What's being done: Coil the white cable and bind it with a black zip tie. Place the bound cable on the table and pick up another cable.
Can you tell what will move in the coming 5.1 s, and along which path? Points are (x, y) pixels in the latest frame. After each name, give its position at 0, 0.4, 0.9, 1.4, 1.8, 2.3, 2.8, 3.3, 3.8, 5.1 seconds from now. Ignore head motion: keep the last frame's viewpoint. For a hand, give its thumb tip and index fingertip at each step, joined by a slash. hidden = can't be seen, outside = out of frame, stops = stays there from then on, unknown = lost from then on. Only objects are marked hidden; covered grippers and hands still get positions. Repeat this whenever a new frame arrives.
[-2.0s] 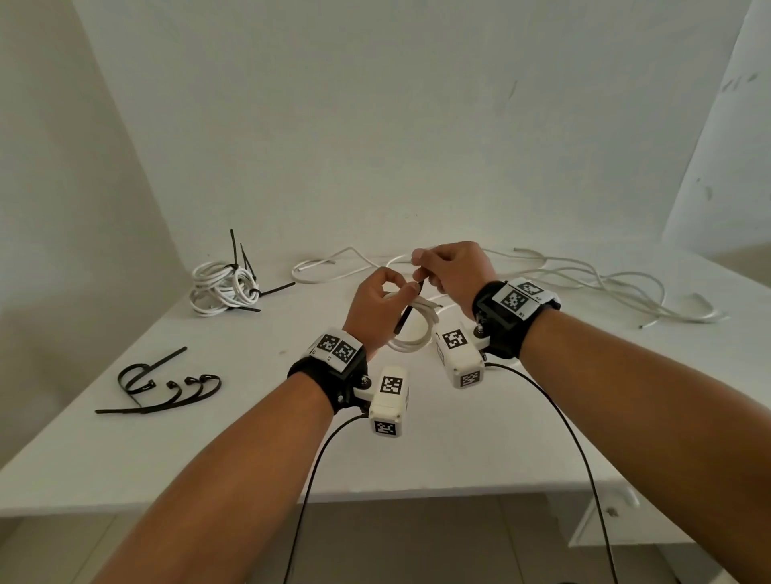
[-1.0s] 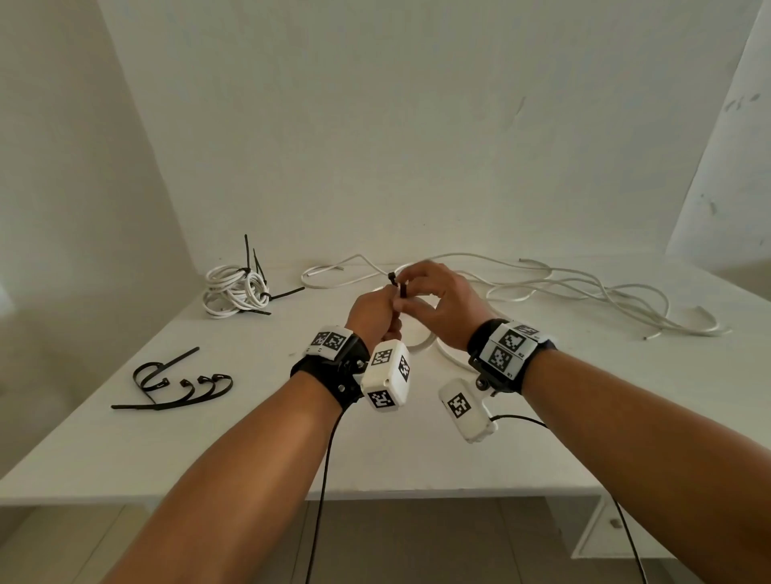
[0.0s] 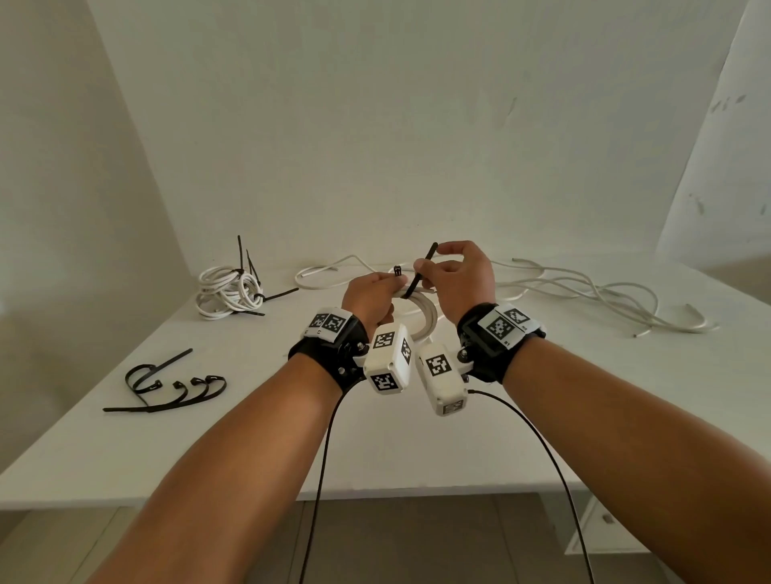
white cable: (420, 317) (423, 319) (423, 331) (413, 334) (414, 336) (414, 335) (408, 337) (394, 342) (292, 294) (232, 266)
black zip tie: (420, 272) (408, 296) (412, 301) (413, 298) (410, 296) (414, 291) (406, 295) (401, 275) (277, 258) (227, 245)
left hand: (403, 276)/(403, 283) (403, 287)/(401, 288) (408, 293)/(409, 290) (406, 283)/(410, 283) (404, 288)/(411, 287) (412, 286)/(416, 287) (403, 285)/(404, 303) (391, 293)/(386, 307) (270, 279)/(281, 275) (228, 258)/(230, 260)
right hand: (419, 257)/(440, 249) (411, 273)/(415, 294) (409, 285)/(428, 305) (406, 281)/(423, 309) (397, 283)/(425, 306) (412, 265)/(416, 287) (405, 260)/(406, 280) (389, 267)/(391, 286) (331, 325)/(347, 322) (296, 366)/(344, 322)

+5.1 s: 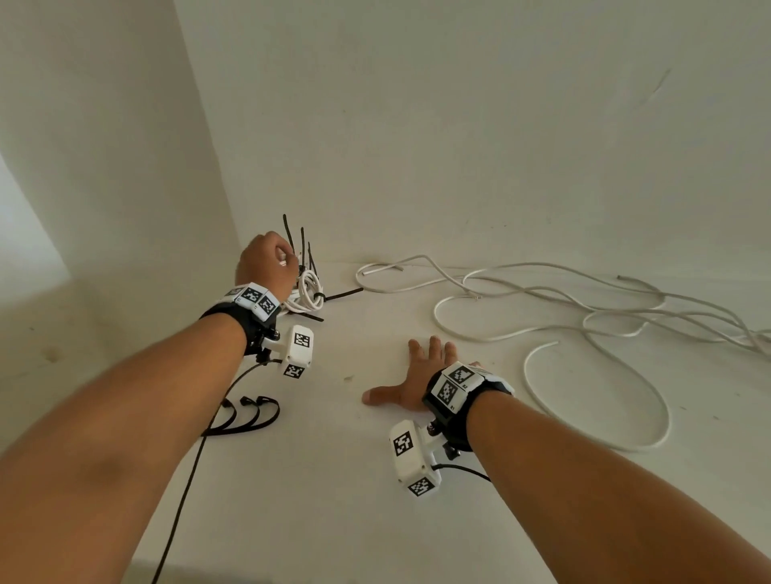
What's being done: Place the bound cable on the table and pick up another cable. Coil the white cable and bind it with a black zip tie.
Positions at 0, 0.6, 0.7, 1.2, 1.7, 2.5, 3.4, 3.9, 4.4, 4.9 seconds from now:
white cable: (293, 261) (273, 267) stops
white cable: (437, 267) (437, 267) (437, 267) (463, 264) (502, 241) (588, 292) (635, 374) (515, 430) (579, 397) (601, 376)
left hand: (291, 255)/(293, 256) (419, 265)/(443, 249) (420, 266)/(446, 254) (442, 260)/(429, 260) (450, 209)/(447, 218) (500, 287)/(503, 313) (533, 292)/(545, 341) (475, 312)/(463, 339) (506, 324)/(462, 378) (496, 279)/(497, 341)
right hand: (363, 397)/(417, 341) (395, 399)/(451, 338) (394, 399)/(452, 338) (394, 398)/(451, 338) (434, 355)/(451, 345) (564, 245)/(555, 257) (537, 324)/(536, 343) (470, 385)/(478, 401) (506, 350)/(511, 356) (513, 311)/(508, 341)

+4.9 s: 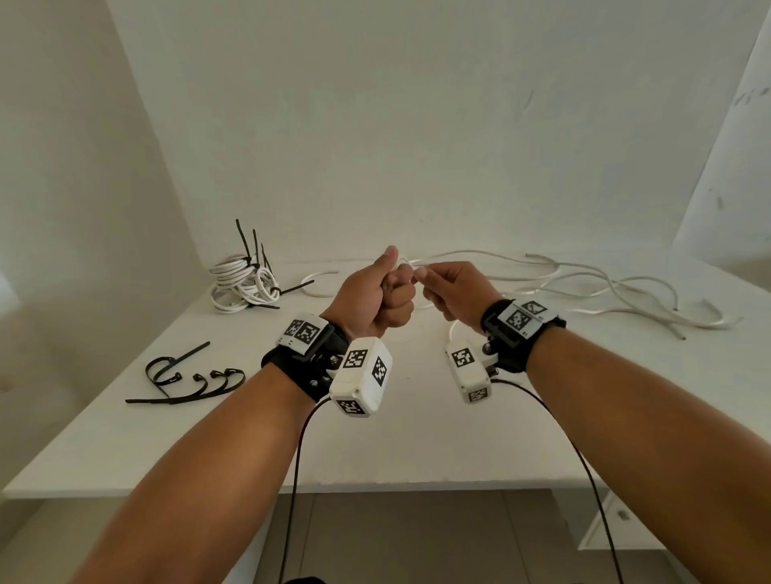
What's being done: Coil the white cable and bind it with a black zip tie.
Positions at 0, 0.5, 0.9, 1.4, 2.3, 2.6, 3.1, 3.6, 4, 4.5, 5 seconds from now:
white cable: (413, 267) (395, 305) (407, 322) (424, 276) (397, 295) (384, 256) (416, 304) (428, 265) (401, 260) (377, 253) (418, 302)
left hand: (392, 243)/(393, 284) (380, 237)/(386, 255) (407, 277)/(402, 298) (412, 276)/(400, 305) (397, 244)/(401, 259) (405, 253)/(401, 279) (414, 292)/(412, 308) (415, 258)/(403, 293) (396, 224)/(406, 251) (402, 241)/(402, 273) (418, 249)/(428, 307)
right hand: (413, 270)/(411, 291) (399, 311)/(402, 325) (411, 324)/(400, 335) (430, 272)/(436, 272) (402, 307)/(411, 326) (403, 318)/(403, 325) (421, 307)/(417, 311) (442, 261)/(437, 263) (424, 277)/(427, 300) (404, 299)/(417, 316) (410, 305)/(415, 302)

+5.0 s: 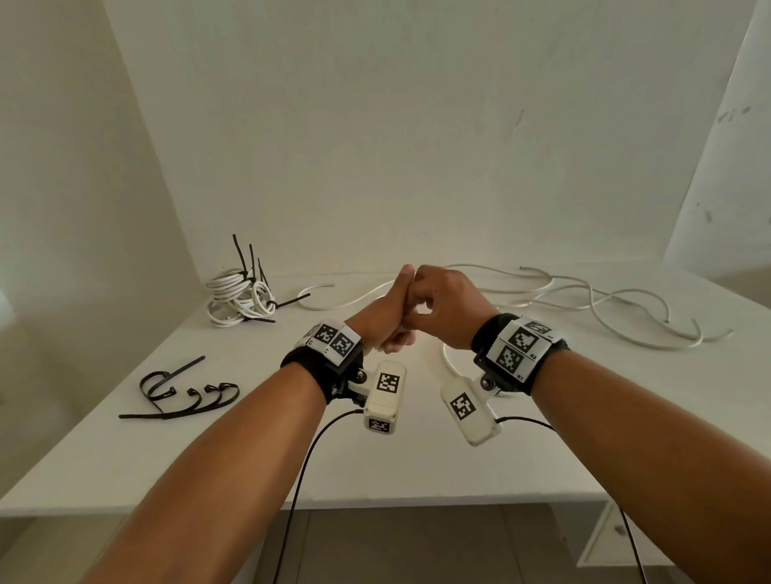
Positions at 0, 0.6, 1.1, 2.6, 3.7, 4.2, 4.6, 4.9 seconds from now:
white cable: (410, 317) (407, 310) (398, 342) (102, 386) (341, 350) (404, 354) (414, 356) (409, 360)
black zip tie: (172, 374) (172, 374) (172, 374) (138, 391) (365, 328) (419, 306) (439, 317) (406, 353)
left hand: (410, 264)/(419, 321) (399, 254)/(405, 320) (389, 269)/(407, 301) (83, 353)/(63, 372) (347, 309)/(336, 324) (419, 313)/(407, 327) (426, 316)/(414, 331) (417, 315)/(408, 331)
right hand: (403, 319)/(407, 316) (391, 313)/(393, 302) (394, 291)/(396, 288) (165, 390)/(165, 387) (374, 295)/(369, 301) (428, 291)/(435, 295) (452, 295)/(460, 298) (416, 319)/(420, 327)

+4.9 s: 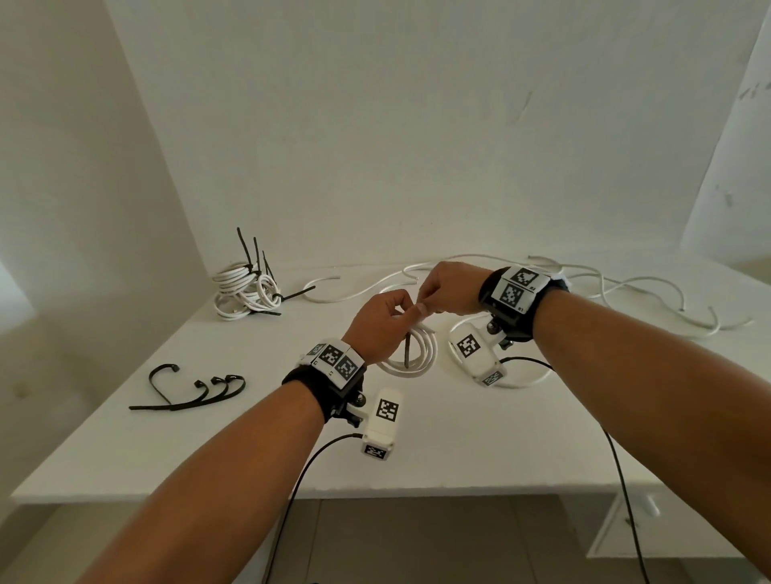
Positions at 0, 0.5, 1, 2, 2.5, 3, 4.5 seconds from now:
white cable: (412, 350) (413, 354) (411, 333) (410, 325) (406, 327) (407, 332) (411, 345)
black zip tie: (407, 343) (411, 330) (391, 318) (407, 288) (396, 302) (401, 302) (410, 301)
left hand: (420, 305)/(410, 321) (411, 313)/(409, 332) (393, 309)/(395, 318) (391, 280)/(400, 295) (389, 282)/(394, 287) (394, 285)/(397, 284) (398, 297)/(414, 311)
right hand: (419, 310)/(423, 318) (420, 314)/(429, 327) (399, 347)/(392, 317) (405, 271)/(419, 263) (395, 287)/(403, 281) (400, 283)/(397, 281) (420, 266)/(421, 280)

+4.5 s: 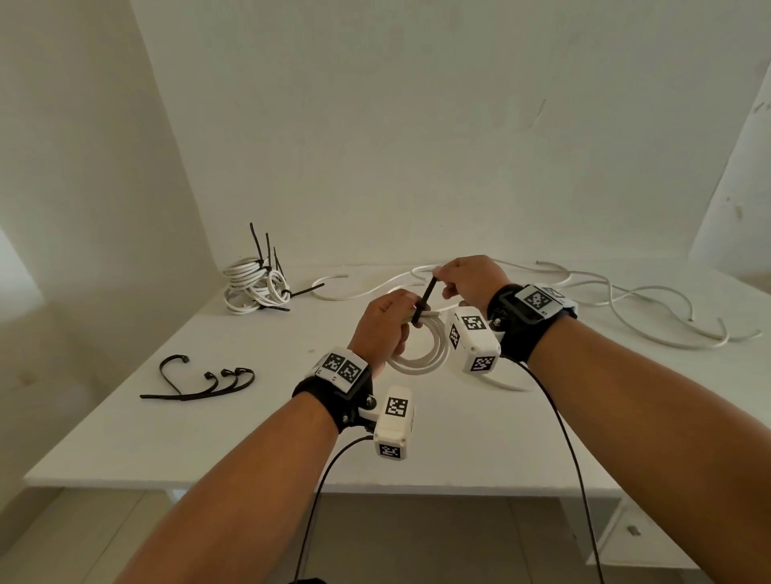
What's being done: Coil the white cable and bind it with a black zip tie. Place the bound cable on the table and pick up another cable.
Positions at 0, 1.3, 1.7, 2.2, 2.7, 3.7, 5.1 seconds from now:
white cable: (422, 344) (295, 308) (251, 314) (253, 325) (239, 318) stops
black zip tie: (424, 300) (285, 267) (254, 305) hidden hidden hidden (264, 316)
white cable: (373, 289) (373, 289) (373, 289) (373, 289) (373, 289) (404, 243) (417, 287)
left hand: (410, 296)/(426, 311) (280, 287)/(292, 283) (249, 321)/(247, 313) (283, 300)/(277, 300) (337, 297)/(344, 295) (382, 241)/(382, 249) (421, 228)/(433, 240)
right hand: (433, 267)/(433, 280) (337, 323)/(365, 327) (336, 352)/(370, 316) (352, 358)/(392, 316) (366, 373)/(401, 318) (411, 290)/(425, 266) (413, 297)/(415, 319)

